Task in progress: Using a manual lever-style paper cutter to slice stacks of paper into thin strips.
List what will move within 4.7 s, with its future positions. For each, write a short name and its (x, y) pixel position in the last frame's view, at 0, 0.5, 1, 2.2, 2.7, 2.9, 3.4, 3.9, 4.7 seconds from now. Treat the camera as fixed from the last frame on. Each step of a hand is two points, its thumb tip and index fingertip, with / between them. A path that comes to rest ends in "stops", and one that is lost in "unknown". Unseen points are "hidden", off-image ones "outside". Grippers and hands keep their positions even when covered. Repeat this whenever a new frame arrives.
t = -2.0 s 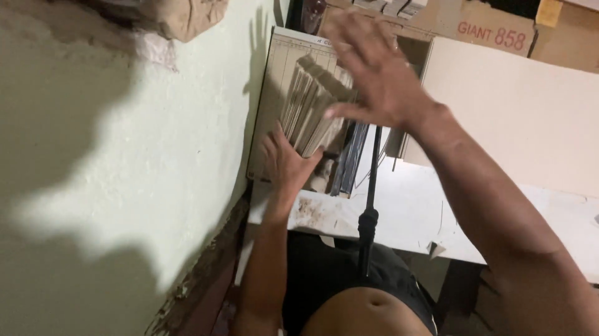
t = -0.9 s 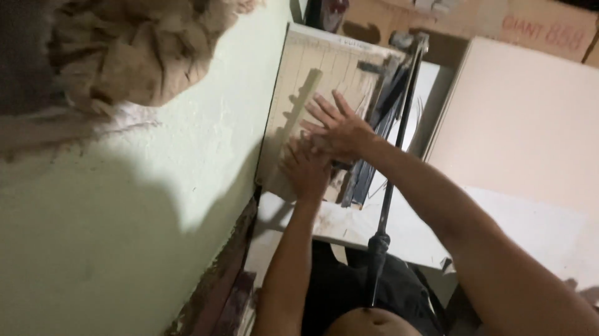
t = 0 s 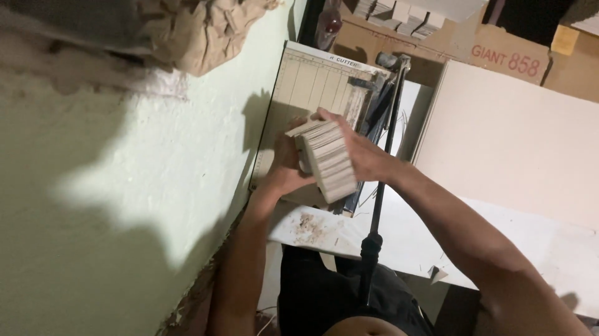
stack of beige paper strips: (327, 159) (327, 128) (312, 139) outside outside outside outside outside outside
left hand: (337, 166)/(309, 117) (318, 175)/(282, 138) (318, 171)/(286, 148) (334, 145)/(315, 98) (328, 148)/(316, 96) (321, 146)/(314, 95) (325, 149)/(316, 96) stops
right hand: (318, 180)/(314, 111) (376, 181)/(405, 93) (438, 253)/(496, 202) outside unknown

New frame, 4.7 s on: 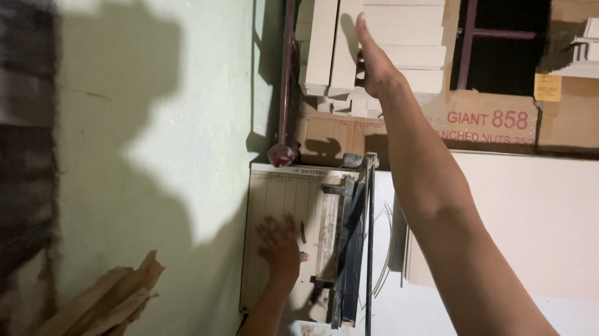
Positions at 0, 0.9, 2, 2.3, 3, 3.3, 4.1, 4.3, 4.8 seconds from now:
stack of beige paper strips: (347, 45) (362, 91) (362, 91) (362, 91) (362, 91) (362, 91) hidden hidden hidden
large beige paper sheet: (533, 224) (533, 224) (533, 224) (533, 224) (533, 224) (533, 224) (533, 224) (533, 224) (563, 226)
bunch of thin paper trimmings: (387, 252) (387, 252) (394, 272) (386, 254) outside outside hidden hidden hidden
left hand: (310, 260)/(285, 214) (313, 285)/(300, 257) unknown
right hand: (361, 16)/(345, 47) outside outside/(408, 316) (414, 297)/(414, 292) outside outside outside/(491, 333) outside outside

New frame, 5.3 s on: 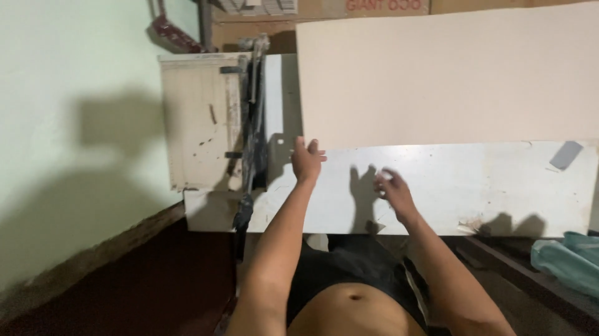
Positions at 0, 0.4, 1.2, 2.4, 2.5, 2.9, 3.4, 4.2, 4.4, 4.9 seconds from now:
lever paper cutter: (222, 123) (222, 123) (222, 123) (237, 127) (239, 124) (231, 119) stops
large beige paper sheet: (449, 79) (425, 96) (401, 122) (401, 122) (401, 122) (401, 122) (423, 117) (380, 130) (369, 123) (335, 119)
left hand: (316, 143)/(312, 143) (304, 248)/(304, 235) (178, 263)/(182, 257) (215, 182)/(224, 185) (213, 180)/(218, 183) (204, 182)/(211, 185) (196, 214)/(200, 210) (221, 167)/(224, 163) (231, 144)/(230, 125) (252, 150)/(249, 104)
right hand: (380, 173)/(384, 172) (377, 172)/(379, 178) (253, 170)/(255, 152) (265, 92)/(275, 96) (267, 125)/(276, 128) (259, 162)/(263, 146) (351, 170)/(364, 178) (295, 176)/(299, 177) (288, 169)/(292, 173) (280, 158)/(275, 169)

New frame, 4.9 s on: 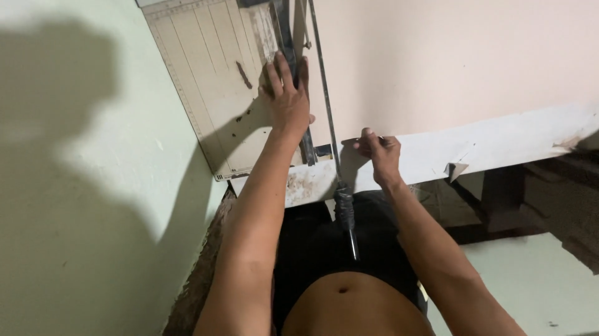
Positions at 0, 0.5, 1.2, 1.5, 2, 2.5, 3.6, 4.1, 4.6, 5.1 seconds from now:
lever paper cutter: (255, 82) (257, 83) (263, 85) (263, 85) (257, 82) (257, 87) (257, 87) (257, 87) (256, 89) (260, 94)
large beige paper sheet: (449, 61) (454, 59) (475, 55) (470, 63) (483, 61) (483, 61) (478, 70) (474, 68) (474, 68) (492, 69)
beige paper strip: hidden hidden (244, 76) (189, 73) stops
beige paper strip: hidden hidden hidden hidden hidden (308, 78) (207, 81) stops
beige paper strip: hidden hidden hidden hidden hidden hidden hidden hidden (304, 57) (245, 86)
left hand: (312, 120)/(303, 59) (309, 119)/(303, 63) (288, 158)/(282, 163) (285, 121)/(288, 93) (312, 130)/(306, 78) (328, 118)/(329, 123) (303, 114)/(291, 82) (312, 130)/(304, 75) (309, 130)/(307, 78) (259, 158)/(258, 165)
right hand: (366, 130)/(358, 145) (328, 203)/(341, 172) (424, 126)/(425, 134) (396, 134)/(398, 138) (331, 214)/(355, 173) (371, 184)/(380, 172) (400, 140)/(409, 133) (375, 158)/(375, 153) (327, 216)/(350, 182) (428, 140)/(436, 142)

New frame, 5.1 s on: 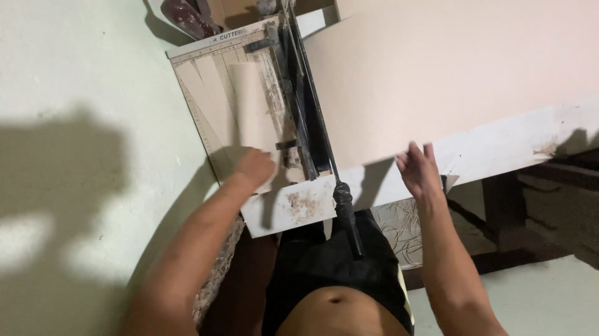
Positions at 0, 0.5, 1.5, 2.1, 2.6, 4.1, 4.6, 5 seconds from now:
beige paper strip: (251, 107) (228, 106) (228, 106) hidden hidden hidden hidden hidden
beige paper strip: hidden hidden (300, 101) (231, 112) (231, 112) hidden hidden hidden
beige paper strip: hidden hidden hidden hidden hidden hidden (305, 87) (299, 104)
left hand: (264, 170)/(263, 177) (318, 140)/(302, 99) (324, 159)/(318, 169) (317, 148)/(304, 104) (310, 146)/(303, 103) (319, 145)/(303, 102) (311, 144)/(304, 102) (316, 167)/(315, 171)
right hand: (412, 144)/(420, 145) (386, 144)/(391, 138) (387, 147)/(405, 146) (380, 146)/(382, 144) (337, 201)/(342, 175) (375, 144)/(376, 142) (343, 200)/(345, 174) (393, 151)/(402, 149)

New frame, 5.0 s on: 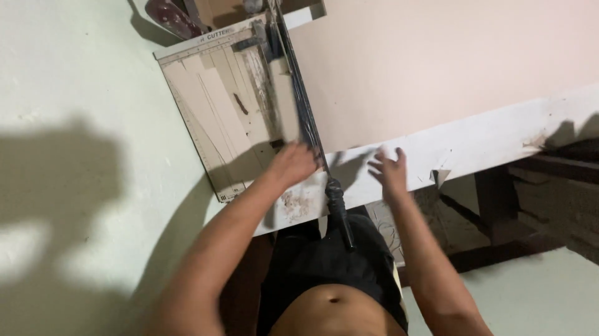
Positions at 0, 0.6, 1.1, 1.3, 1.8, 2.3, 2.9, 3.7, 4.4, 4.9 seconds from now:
large beige paper sheet: (440, 65) (428, 72) (428, 66) (428, 66) (434, 74) (414, 68) (414, 68) (408, 72) (421, 67) (421, 67)
beige paper strip: (286, 103) (217, 103) (217, 103) (217, 103) hidden hidden hidden hidden hidden hidden
beige paper strip: hidden hidden (294, 84) (294, 84) (227, 111) (227, 112) (227, 112) hidden hidden hidden
beige paper strip: hidden hidden hidden hidden hidden hidden hidden hidden (293, 89) (246, 102)
left hand: (306, 165)/(305, 169) (306, 142)/(292, 99) (302, 141)/(291, 99) (303, 136)/(296, 103) (259, 159)/(262, 155) (302, 139)/(289, 97) (305, 137)/(299, 115) (303, 140)/(291, 99) (302, 141)/(289, 96) (280, 165)/(279, 172)
right hand: (380, 146)/(389, 144) (372, 140)/(373, 140) (331, 198)/(334, 168) (328, 211)/(343, 173) (392, 143)/(394, 143) (361, 141)/(359, 149) (324, 206)/(340, 176) (365, 141)/(368, 137) (330, 203)/(335, 169) (395, 129)/(401, 137)

